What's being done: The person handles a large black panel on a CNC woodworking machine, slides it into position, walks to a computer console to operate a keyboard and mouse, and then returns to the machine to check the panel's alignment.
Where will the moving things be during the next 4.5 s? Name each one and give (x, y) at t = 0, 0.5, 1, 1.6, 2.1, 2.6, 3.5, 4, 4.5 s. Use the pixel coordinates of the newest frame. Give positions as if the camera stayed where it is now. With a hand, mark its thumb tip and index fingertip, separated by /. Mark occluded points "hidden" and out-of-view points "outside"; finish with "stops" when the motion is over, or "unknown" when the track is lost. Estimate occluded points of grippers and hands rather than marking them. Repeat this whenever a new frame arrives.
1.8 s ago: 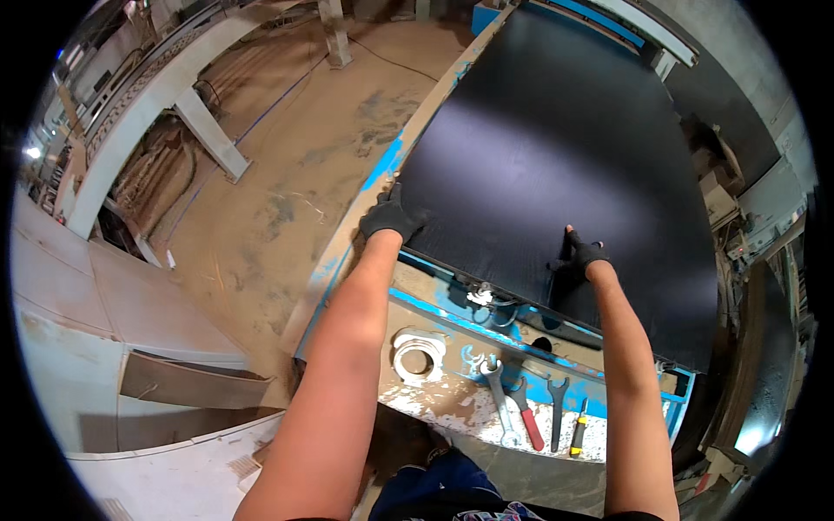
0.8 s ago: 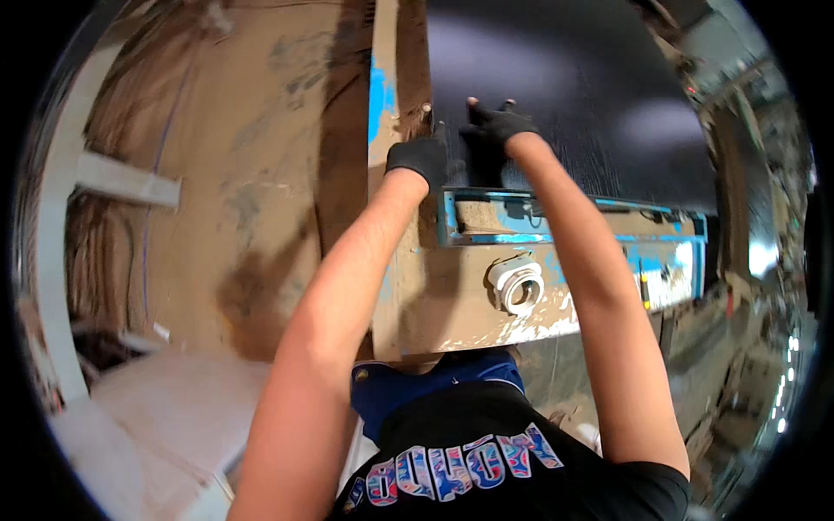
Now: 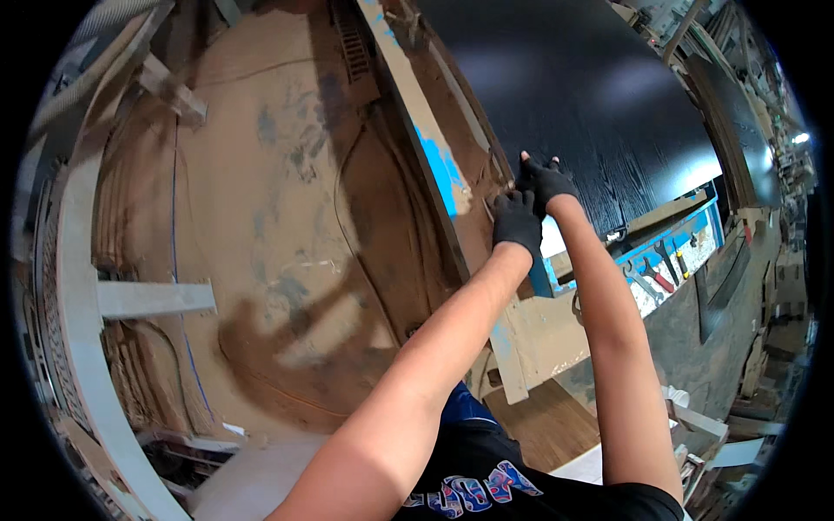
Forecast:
large black wood-grain panel: (567, 85) (542, 66) (526, 62) (498, 27) (486, 33) (466, 8) (568, 64) stops
left hand: (539, 236)/(531, 206) (524, 228)/(530, 210) (477, 197)/(491, 203) (428, 20)/(434, 11) outside outside outside outside outside
right hand: (518, 191)/(521, 158) (471, 92)/(477, 81) (428, 30)/(437, 29) (443, 53)/(451, 46) (458, 77)/(473, 60) outside outside (326, 36)/(338, 42) (242, 179)/(244, 186)

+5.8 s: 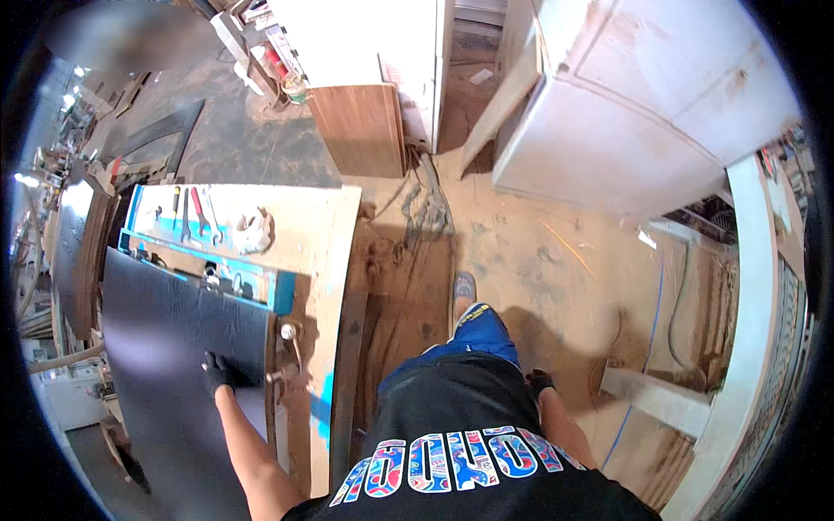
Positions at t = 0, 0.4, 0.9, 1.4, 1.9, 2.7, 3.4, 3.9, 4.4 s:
left hand: (224, 359)/(215, 348) (237, 390)/(223, 389) (241, 366)/(237, 377) (265, 332)/(263, 348) (281, 354)/(291, 366) (145, 293)/(145, 304) (198, 128)/(199, 131) (213, 119)/(214, 121) (231, 96)/(231, 97)
right hand: (529, 365)/(526, 371) (546, 203)/(546, 202) (465, 115)/(465, 113) (336, 109)/(335, 111) (296, 132)/(298, 136) (280, 119)/(285, 123) (310, 98)/(305, 99) (278, 119)/(276, 122) (259, 152)/(266, 157)

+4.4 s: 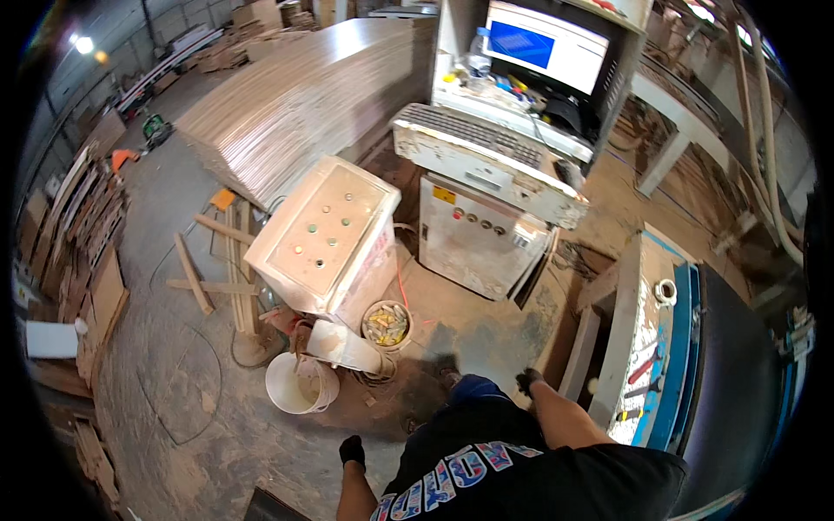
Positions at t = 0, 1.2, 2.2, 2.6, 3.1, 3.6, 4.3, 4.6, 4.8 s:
left hand: (359, 440)/(359, 441) (363, 440)/(365, 443) (403, 368)/(402, 370) (441, 352)/(439, 352) (546, 320)/(540, 317) (569, 242)/(563, 245) (604, 162)/(600, 163) (609, 161)/(606, 162) (609, 161)/(607, 163)
right hand: (518, 380)/(521, 375) (498, 280)/(499, 272) (544, 447)/(545, 446) (664, 416)/(672, 415) (686, 437)/(684, 446) (697, 394)/(694, 410) (712, 331)/(716, 347) (705, 326)/(711, 340) (705, 321)/(712, 331)

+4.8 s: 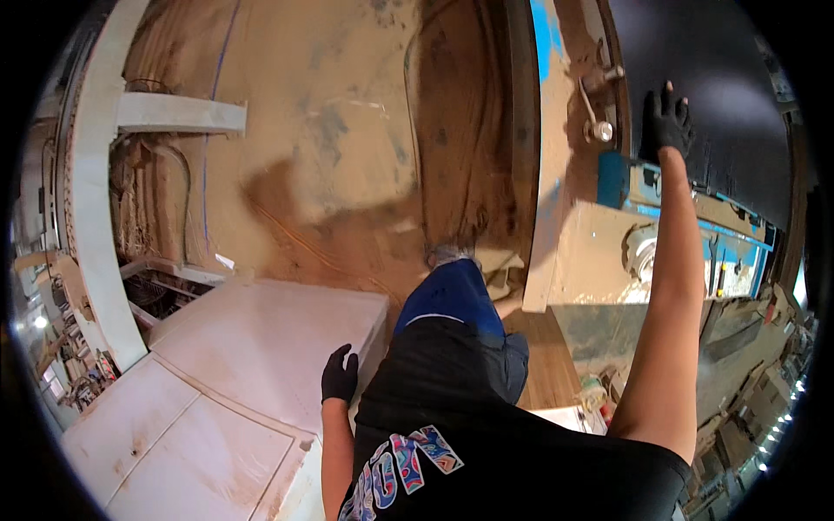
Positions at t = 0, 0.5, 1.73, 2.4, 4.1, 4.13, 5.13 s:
left hand: (353, 356)/(347, 346) (323, 308)/(322, 310) outside outside unknown
right hand: (650, 99)/(665, 84) (642, 99)/(660, 87) (674, 162)/(689, 177) (633, 23)/(656, 42) outside outside outside

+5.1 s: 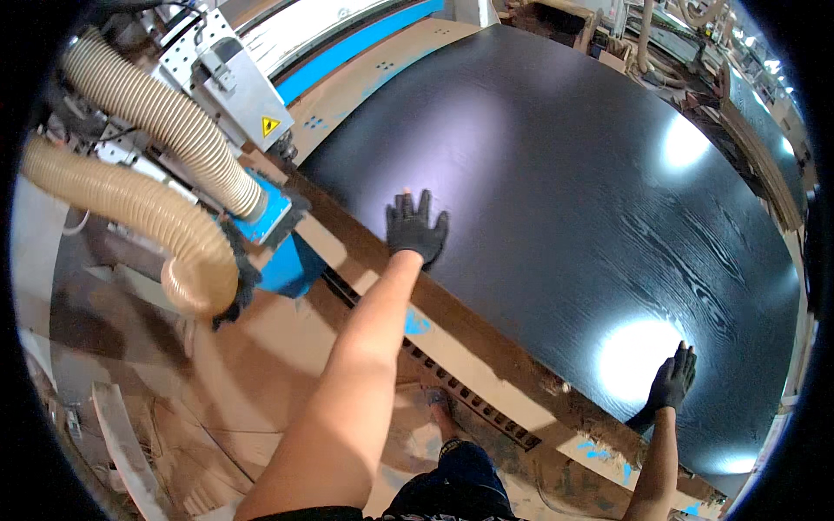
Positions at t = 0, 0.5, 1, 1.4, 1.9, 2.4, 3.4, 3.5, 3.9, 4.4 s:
left hand: (444, 214)/(423, 188) (399, 183)/(376, 162) (400, 170)/(371, 155) unknown
right hand: (674, 361)/(685, 343) (675, 232)/(686, 225) (487, 80)/(501, 72) (418, 85)/(435, 71) (385, 104)/(400, 87) (473, 150)/(486, 132) (608, 326)/(634, 314) (602, 323)/(629, 310) (630, 343)/(649, 327) (665, 384)/(685, 373)

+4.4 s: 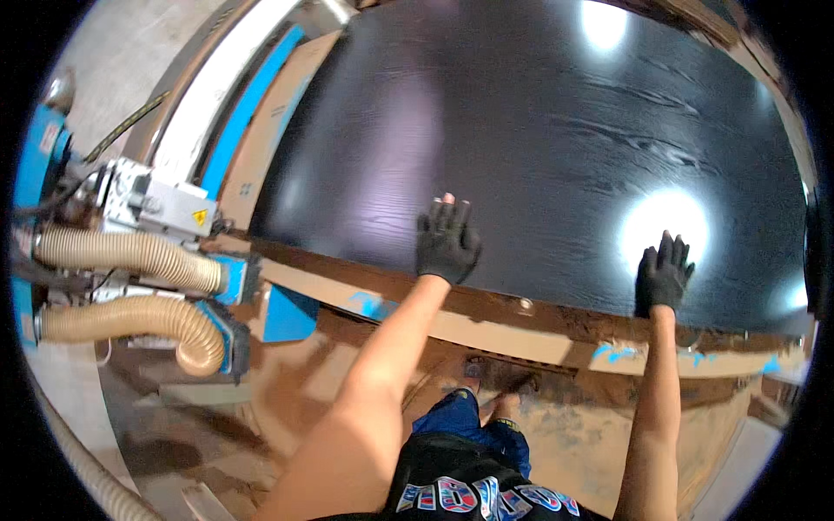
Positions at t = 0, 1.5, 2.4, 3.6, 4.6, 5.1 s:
left hand: (471, 233)/(461, 203) (355, 204)/(334, 194) (596, 220)/(595, 198) (786, 291)/(787, 270) (784, 278)/(787, 260) (775, 278)/(773, 260)
right hand: (651, 250)/(668, 230) (591, 385)/(602, 374) (620, 468)/(618, 469) unknown

